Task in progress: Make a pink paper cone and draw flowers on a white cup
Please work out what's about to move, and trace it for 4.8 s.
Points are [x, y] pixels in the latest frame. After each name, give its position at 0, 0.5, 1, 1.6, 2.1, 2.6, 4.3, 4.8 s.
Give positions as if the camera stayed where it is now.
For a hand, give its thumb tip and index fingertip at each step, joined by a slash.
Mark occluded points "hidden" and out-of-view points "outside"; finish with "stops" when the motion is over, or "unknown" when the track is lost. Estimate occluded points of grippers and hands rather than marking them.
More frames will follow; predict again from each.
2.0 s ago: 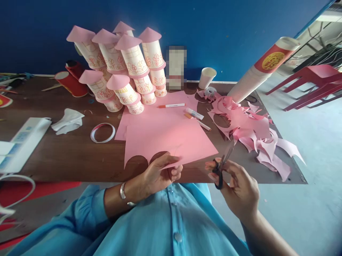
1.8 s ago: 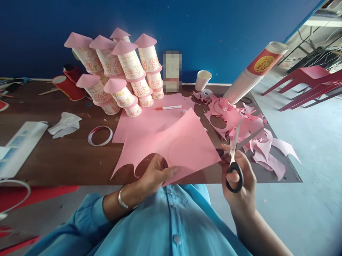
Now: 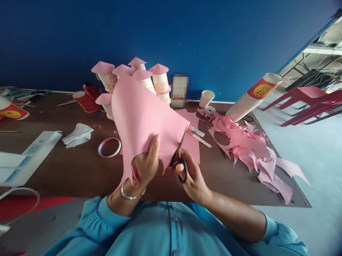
black-handled scissors: [178, 154] [178, 154] [179, 154] [180, 154] [182, 156] [184, 158] [189, 163] [191, 164]
pink paper sheet with cutouts: [145, 122] [145, 124] [146, 124] [146, 125] [148, 125] [149, 126] hidden [154, 130]
right hand: [178, 164]/[171, 159] [176, 161]/[171, 157] [176, 160]/[172, 158] [177, 160]/[173, 158] [179, 162]/[174, 159] [181, 163]/[176, 160] [185, 168]/[180, 168] [189, 170]/[183, 171]

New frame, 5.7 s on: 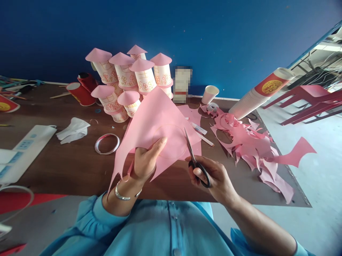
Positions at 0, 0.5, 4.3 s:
black-handled scissors: [193, 161] [196, 162] [208, 169]
pink paper sheet with cutouts: [158, 128] [159, 129] [167, 134]
left hand: [167, 139]/[164, 139] [169, 139]/[165, 138] [174, 151]/[167, 150]
right hand: [193, 167]/[189, 169] [194, 169]/[189, 170] [210, 178]/[202, 178]

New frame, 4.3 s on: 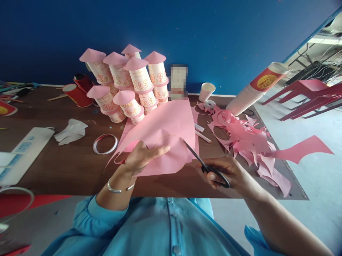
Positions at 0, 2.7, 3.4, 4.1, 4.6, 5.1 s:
black-handled scissors: [204, 165] [206, 171] stops
pink paper sheet with cutouts: [163, 132] hidden [171, 143] [172, 144] [172, 145] [173, 147]
right hand: [205, 173]/[199, 174] [203, 179]/[204, 183] [204, 184]/[208, 186] [206, 182]/[204, 186] [206, 187]/[200, 182] [206, 187]/[209, 186]

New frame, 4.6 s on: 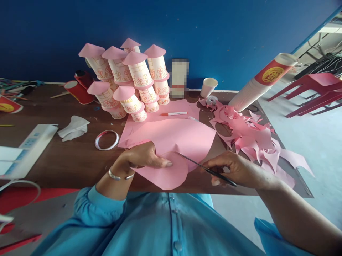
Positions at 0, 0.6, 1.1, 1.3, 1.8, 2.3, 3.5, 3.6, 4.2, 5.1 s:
black-handled scissors: [206, 169] [206, 169] [208, 171] [207, 170] [205, 165] [200, 173] [195, 173] [195, 173] [191, 167] [191, 167]
pink paper sheet with cutouts: [173, 142] [174, 143] [175, 144] [176, 143] [177, 139] [179, 143] [189, 143] [189, 143] [192, 140] [194, 139]
left hand: [171, 167]/[148, 160] [173, 169]/[154, 165] [173, 168]/[153, 160] unknown
right hand: [206, 182]/[200, 178] [206, 183]/[210, 182] [210, 187]/[207, 181] [209, 186]/[206, 180] [202, 169]/[201, 175] [195, 180]/[194, 179] [198, 178]/[187, 179] [198, 177]/[187, 179] [190, 170]/[187, 174] [188, 171]/[188, 174]

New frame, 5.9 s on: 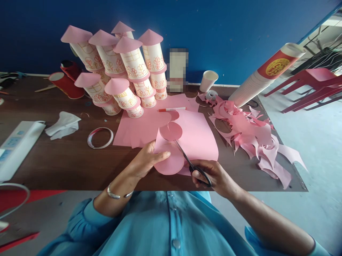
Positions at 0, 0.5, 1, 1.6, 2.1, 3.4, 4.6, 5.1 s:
black-handled scissors: [191, 166] [192, 167] [193, 168] [194, 168] [192, 166] [194, 142] [181, 133] [181, 133]
pink paper sheet with cutouts: [193, 137] [192, 139] [190, 143] [189, 147] [187, 146] [178, 154] stops
pink paper circle: hidden hidden hidden hidden hidden [155, 146] [163, 121] [164, 124]
left hand: [173, 152]/[175, 145] [173, 153]/[176, 144] [173, 154]/[175, 147] [172, 154]/[173, 149] [170, 153]/[172, 145] [160, 142]/[159, 142] [168, 120]/[168, 121] [170, 122]/[170, 126]
right hand: [190, 173]/[192, 177] [190, 173]/[195, 179] [190, 174]/[192, 178] [193, 172]/[187, 174] [191, 170]/[186, 173] [183, 157]/[184, 142] [176, 139]/[175, 134] [177, 139]/[175, 136]

